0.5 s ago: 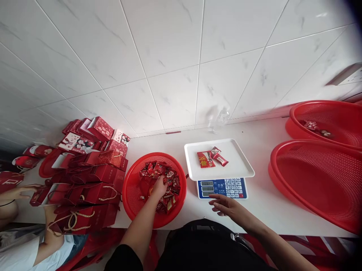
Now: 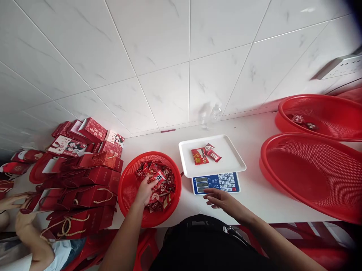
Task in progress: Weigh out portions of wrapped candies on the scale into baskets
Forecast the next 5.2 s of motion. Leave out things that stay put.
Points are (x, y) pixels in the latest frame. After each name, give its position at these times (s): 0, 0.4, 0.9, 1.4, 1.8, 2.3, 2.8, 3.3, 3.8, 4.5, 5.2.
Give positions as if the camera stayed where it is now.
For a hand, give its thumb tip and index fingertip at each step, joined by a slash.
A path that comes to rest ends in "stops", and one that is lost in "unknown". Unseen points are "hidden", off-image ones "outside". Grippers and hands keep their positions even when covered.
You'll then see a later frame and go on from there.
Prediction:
red packet with black and white lettering: (159, 178) (203, 184) (208, 164) stops
small square red candy: hidden (194, 184) (192, 188) (204, 189) (202, 183) (211, 157) hidden hidden hidden hidden hidden
left hand: (158, 178)/(156, 177) (201, 187)/(195, 186) (195, 187)/(192, 186) (206, 188)/(202, 184) (211, 186)/(205, 180) (167, 181)/(164, 177) (159, 191)/(151, 182) (153, 173)/(145, 166) (149, 181)/(147, 177) (152, 178)/(145, 170) (166, 185)/(163, 178)
right hand: (206, 195)/(201, 191) (207, 181)/(208, 183) (217, 167)/(218, 155) (313, 185)/(332, 183) (208, 188)/(202, 185) (211, 162)/(206, 155) (217, 168)/(213, 161) (217, 186)/(214, 179) (221, 192)/(217, 185) (206, 193)/(201, 189) (273, 185)/(275, 177)

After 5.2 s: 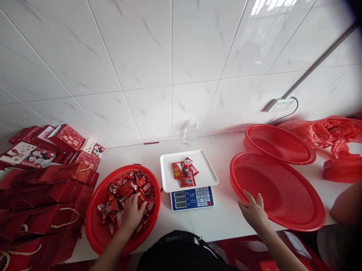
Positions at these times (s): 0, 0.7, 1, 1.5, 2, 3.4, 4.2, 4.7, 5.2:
red packet with black and white lettering: (188, 181) (188, 181) (187, 173) (200, 168) hidden (249, 191) stops
small square red candy: hidden hidden hidden (192, 172) (192, 172) (180, 173) hidden hidden hidden
left hand: (143, 201)/(142, 194) (160, 208)/(158, 195) (157, 206)/(156, 194) (158, 204)/(156, 194) (157, 205)/(157, 194) (152, 209)/(150, 198) (130, 194)/(130, 181) (130, 211)/(134, 204) (145, 193)/(142, 182)
right hand: (239, 199)/(241, 191) (184, 185)/(181, 169) (187, 177)/(182, 172) (195, 164)/(196, 166) (235, 170)/(241, 164) (177, 169)/(177, 164) unknown

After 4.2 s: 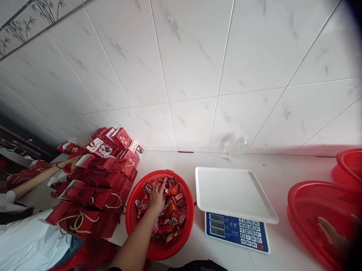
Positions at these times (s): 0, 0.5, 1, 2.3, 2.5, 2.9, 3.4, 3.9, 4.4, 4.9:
small orange-red candy: hidden hidden hidden (190, 225) (189, 224) (197, 231) (215, 191) stops
dark red oblong candy with white label: hidden hidden hidden (199, 221) (208, 230) (216, 248) (234, 205) (232, 201) stops
left hand: (162, 197)/(164, 184) (162, 214)/(166, 208) (178, 201)/(175, 188) (200, 231)/(194, 232) (198, 227)/(193, 231) (204, 237)/(199, 231) (187, 211)/(188, 208) (179, 192)/(176, 181) (168, 201)/(172, 196) (185, 213)/(185, 200)

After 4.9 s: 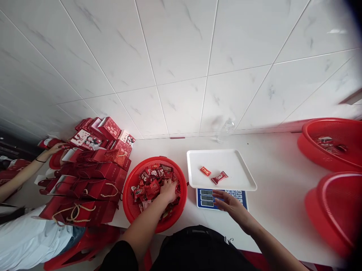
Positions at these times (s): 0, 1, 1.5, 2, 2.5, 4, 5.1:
small red and white candy: hidden (166, 182) (165, 180) (205, 178) (211, 173) stops
left hand: (179, 193)/(178, 182) (168, 183)/(168, 178) (168, 181)/(167, 177) (202, 173)/(200, 165) (207, 165)/(205, 156) (173, 187)/(178, 187) (185, 201)/(187, 192)
right hand: (214, 198)/(212, 192) (211, 203)/(208, 198) (211, 202)/(209, 197) (217, 201)/(214, 195) (220, 203)/(217, 197) (211, 196)/(206, 189) (209, 171)/(208, 162)

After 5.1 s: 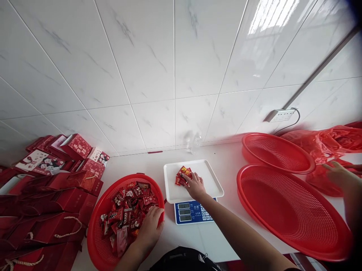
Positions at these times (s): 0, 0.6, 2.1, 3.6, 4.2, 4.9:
pinkish-red patterned candy: hidden hidden hidden (150, 199) (179, 221) (192, 219)
left hand: (162, 221)/(164, 210) (162, 223)/(165, 211) (137, 211)/(136, 204) (149, 196)/(150, 194) (181, 213)/(176, 219) (194, 212)/(192, 215)
right hand: (184, 183)/(183, 175) (190, 184)/(183, 178) (191, 224)/(187, 221) (182, 222)/(178, 218) (181, 218)/(187, 225) (196, 214)/(200, 221)

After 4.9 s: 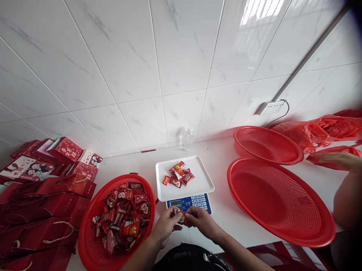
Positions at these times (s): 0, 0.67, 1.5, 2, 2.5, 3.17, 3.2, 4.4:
pinkish-red patterned candy: (180, 218) (168, 214) hidden hidden hidden hidden hidden hidden
left hand: (181, 211)/(181, 214) (167, 210)/(164, 211) (124, 191)/(124, 183) (128, 198)/(132, 194) (152, 223)/(150, 209) (156, 219)/(151, 205) (156, 218)/(151, 205) (158, 217)/(152, 202)
right hand: (184, 213)/(188, 220) (193, 213)/(189, 212) (207, 182)/(205, 174) (200, 210)/(197, 203) (165, 193)/(163, 181) (183, 186)/(185, 173) (182, 186)/(184, 172) (239, 174)/(243, 172)

